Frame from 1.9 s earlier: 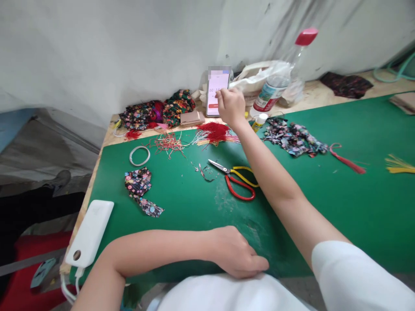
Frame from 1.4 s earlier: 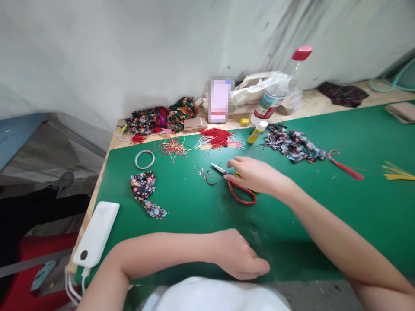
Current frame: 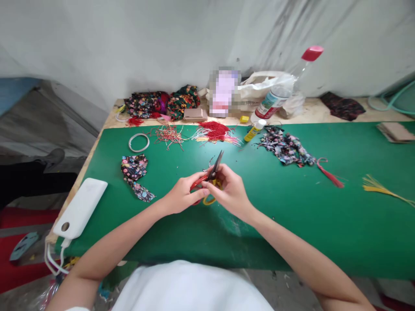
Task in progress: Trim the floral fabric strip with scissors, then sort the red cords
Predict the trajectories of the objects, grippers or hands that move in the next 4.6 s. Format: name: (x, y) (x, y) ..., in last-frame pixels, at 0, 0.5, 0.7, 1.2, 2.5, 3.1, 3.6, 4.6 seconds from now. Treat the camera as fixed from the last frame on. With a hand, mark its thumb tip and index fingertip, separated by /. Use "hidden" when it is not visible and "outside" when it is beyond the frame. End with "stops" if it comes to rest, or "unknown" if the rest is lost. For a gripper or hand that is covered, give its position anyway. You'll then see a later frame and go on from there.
scissors with red and yellow handles: (211, 177) (163, 166) (159, 171) (157, 166) (154, 158) stops
small floral fabric trimmings: (209, 165) (210, 167) hidden hidden (258, 163) stops
left hand: (209, 188)/(210, 171) (167, 164)/(165, 161) (162, 167)/(161, 164) (155, 154)/(154, 155) (199, 153)/(200, 153) (200, 145)/(196, 146) stops
right hand: (205, 179)/(208, 173) (184, 197)/(178, 176) (194, 179)/(199, 158) (234, 154)/(248, 145) (204, 143)/(205, 145) (199, 145)/(200, 149) (199, 146)/(199, 150) (215, 135)/(214, 135)

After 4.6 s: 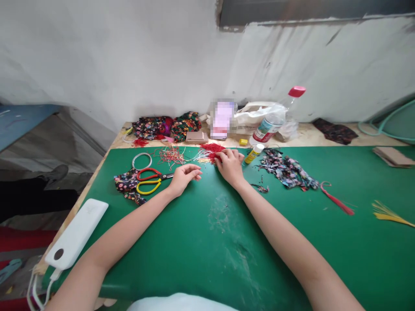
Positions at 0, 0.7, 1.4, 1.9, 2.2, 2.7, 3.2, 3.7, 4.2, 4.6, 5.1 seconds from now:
single thin red cord: hidden (215, 155) (196, 174) stops
right hand: (216, 157)/(215, 157) (219, 153)/(218, 156) (198, 172)/(198, 176) (199, 170)/(199, 174) (198, 170)/(200, 174) (199, 170)/(202, 173) (198, 170)/(200, 175) (197, 169)/(200, 174) (198, 169)/(199, 174) (197, 170)/(199, 172) (197, 173)/(199, 175)

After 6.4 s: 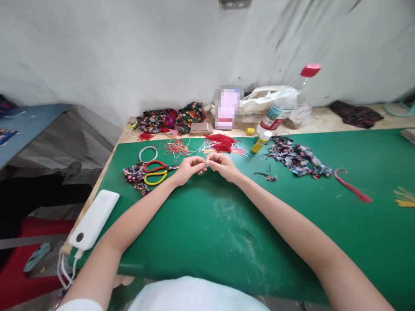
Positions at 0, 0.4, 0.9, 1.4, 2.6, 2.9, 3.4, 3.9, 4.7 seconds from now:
single thin red cord: (206, 163) (207, 162) (203, 163) (203, 162) (200, 161) (196, 158) (198, 159) (198, 160) (197, 168)
left hand: (209, 164)/(206, 164) (209, 164)/(204, 165) (207, 161)/(202, 161) (207, 161)/(201, 160) (202, 154)/(196, 156) (199, 152)/(192, 155) (200, 157)/(195, 157) (201, 156)/(196, 157) (203, 155)/(196, 156)
right hand: (203, 162)/(207, 164) (205, 165)/(206, 161) (199, 168)/(203, 172) (200, 166)/(200, 173) (197, 172)/(205, 179) (195, 178)/(203, 182) (219, 147)/(221, 147) (222, 144)/(220, 146) (219, 137)/(218, 142)

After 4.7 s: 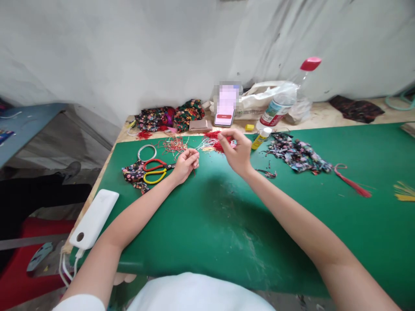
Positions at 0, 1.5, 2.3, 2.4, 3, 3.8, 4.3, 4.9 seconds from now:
small bunch of red cords: (220, 145) (223, 144) (215, 168) (215, 168) (215, 168) (217, 166) (211, 168) (215, 167)
left hand: (202, 152)/(195, 154) (203, 153)/(196, 154) (202, 153)/(195, 154) (202, 153)/(195, 154) (202, 153)/(196, 154) (203, 153)/(196, 154) (203, 154)/(196, 156) (196, 167)/(190, 169)
right hand: (218, 134)/(217, 139) (229, 140)/(226, 141) (224, 153)/(223, 156) (228, 148)/(227, 151) (229, 141)/(227, 144) (225, 151)/(226, 156) (213, 168)/(210, 168) (227, 169)/(228, 171)

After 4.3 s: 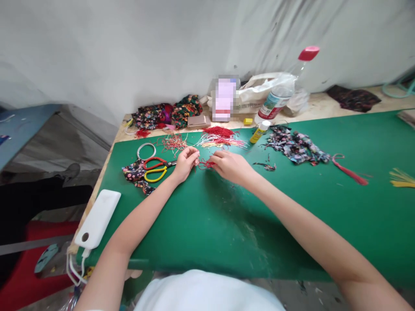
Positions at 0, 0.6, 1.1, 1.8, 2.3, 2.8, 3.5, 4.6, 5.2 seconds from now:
left hand: (203, 151)/(196, 153) (196, 163)/(191, 165) stops
right hand: (213, 163)/(210, 164) (227, 164)/(228, 166) (228, 162)/(230, 166) (237, 159)/(233, 158) (232, 165)/(236, 168) (234, 167)/(237, 168) (238, 155)/(237, 157) (230, 136)/(229, 138) (204, 169)/(202, 167)

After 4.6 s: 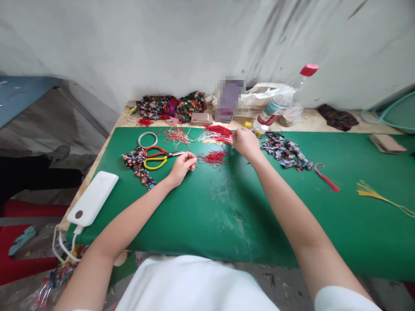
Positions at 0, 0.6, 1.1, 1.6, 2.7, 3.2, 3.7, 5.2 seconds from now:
small bunch of red cords: (215, 158) (205, 159) (214, 155) stops
left hand: (198, 159)/(194, 160) (198, 157)/(193, 158) (202, 162)/(196, 163) (208, 165)/(201, 166) (212, 172)/(204, 173) (208, 168)/(201, 169) (210, 169)/(204, 169) (211, 167)/(206, 169)
right hand: (230, 135)/(229, 137) (202, 163)/(201, 161) (203, 165)/(202, 168) (204, 165)/(208, 169) (207, 165)/(209, 167) (209, 164)/(212, 168) (207, 167)/(208, 168) (208, 165)/(207, 166)

